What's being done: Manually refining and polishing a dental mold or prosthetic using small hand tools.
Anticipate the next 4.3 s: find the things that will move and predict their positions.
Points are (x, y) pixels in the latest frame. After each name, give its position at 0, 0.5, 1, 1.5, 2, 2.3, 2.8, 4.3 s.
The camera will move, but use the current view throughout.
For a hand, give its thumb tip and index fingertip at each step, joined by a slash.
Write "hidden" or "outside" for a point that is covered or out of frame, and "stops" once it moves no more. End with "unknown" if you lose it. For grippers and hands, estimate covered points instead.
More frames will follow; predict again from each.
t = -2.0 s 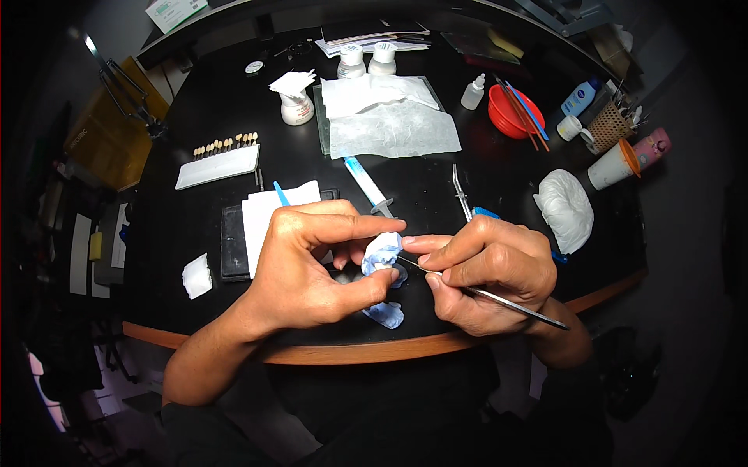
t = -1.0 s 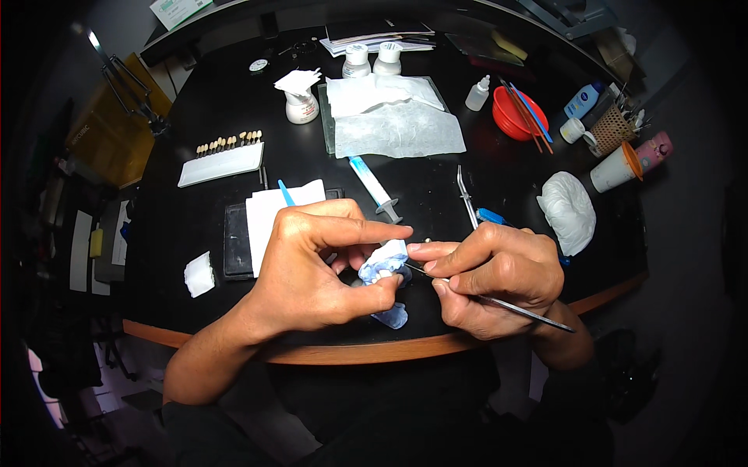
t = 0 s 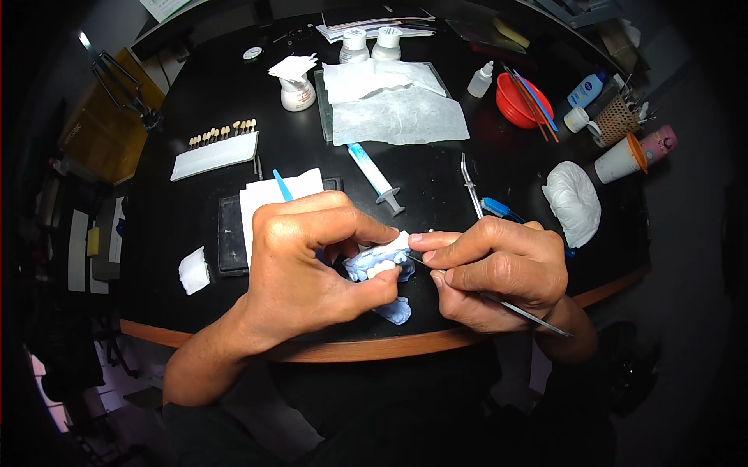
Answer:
blue dental cast with white teeth: (378, 257) (384, 255) (391, 253) (391, 252) (376, 254) (372, 256) (376, 256) (395, 245)
thin metal dental carving tool: (490, 298) (495, 295) (506, 297) (506, 297) (493, 297) (491, 294) (494, 293) (510, 295)
right hand: (437, 270)/(451, 275) (441, 267)/(457, 274) (444, 270)/(470, 277) (451, 266)/(468, 275) (437, 276)/(450, 272) (437, 267)/(449, 273) (437, 269)/(458, 273) (455, 264)/(476, 271)

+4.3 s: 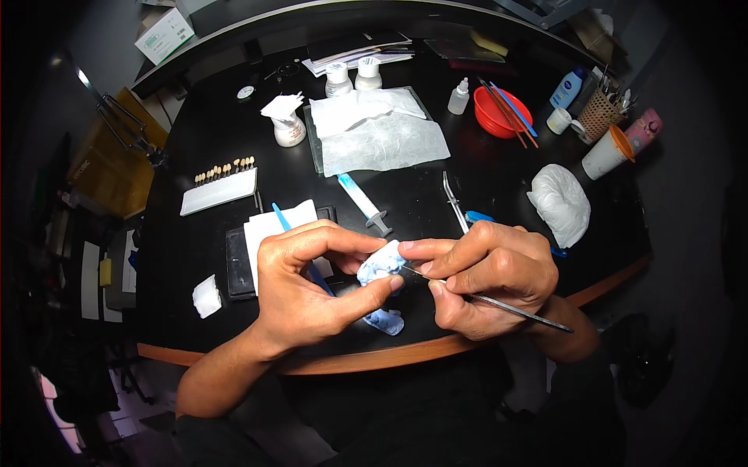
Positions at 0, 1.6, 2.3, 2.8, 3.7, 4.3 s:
blue dental cast with white teeth: (381, 264) (359, 274) (366, 267) stops
thin metal dental carving tool: (487, 300) (471, 299) (486, 290) (478, 292) (483, 292) (485, 294)
right hand: (435, 276)/(451, 281) (421, 279)/(432, 282) (433, 274)/(444, 275) (430, 279)/(437, 282) (435, 276)/(444, 281) (433, 279)/(445, 282)

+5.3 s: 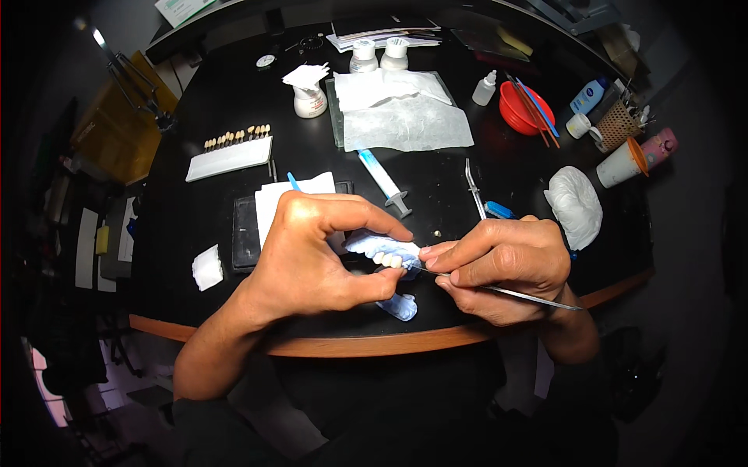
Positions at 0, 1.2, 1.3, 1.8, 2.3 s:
blue dental cast with white teeth: (383, 249) (386, 254) (383, 254) (386, 250) (357, 202)
thin metal dental carving tool: (496, 290) (500, 295) (499, 294) (508, 290) (467, 216)
left hand: (385, 269)/(392, 235) (393, 282)/(401, 243) (391, 281)/(399, 241) (398, 267)/(396, 233) (369, 211)/(362, 183)
right hand: (445, 283)/(455, 280) (446, 287)/(455, 281) (446, 284)/(458, 280) (459, 271)/(471, 270) (471, 232)/(479, 223)

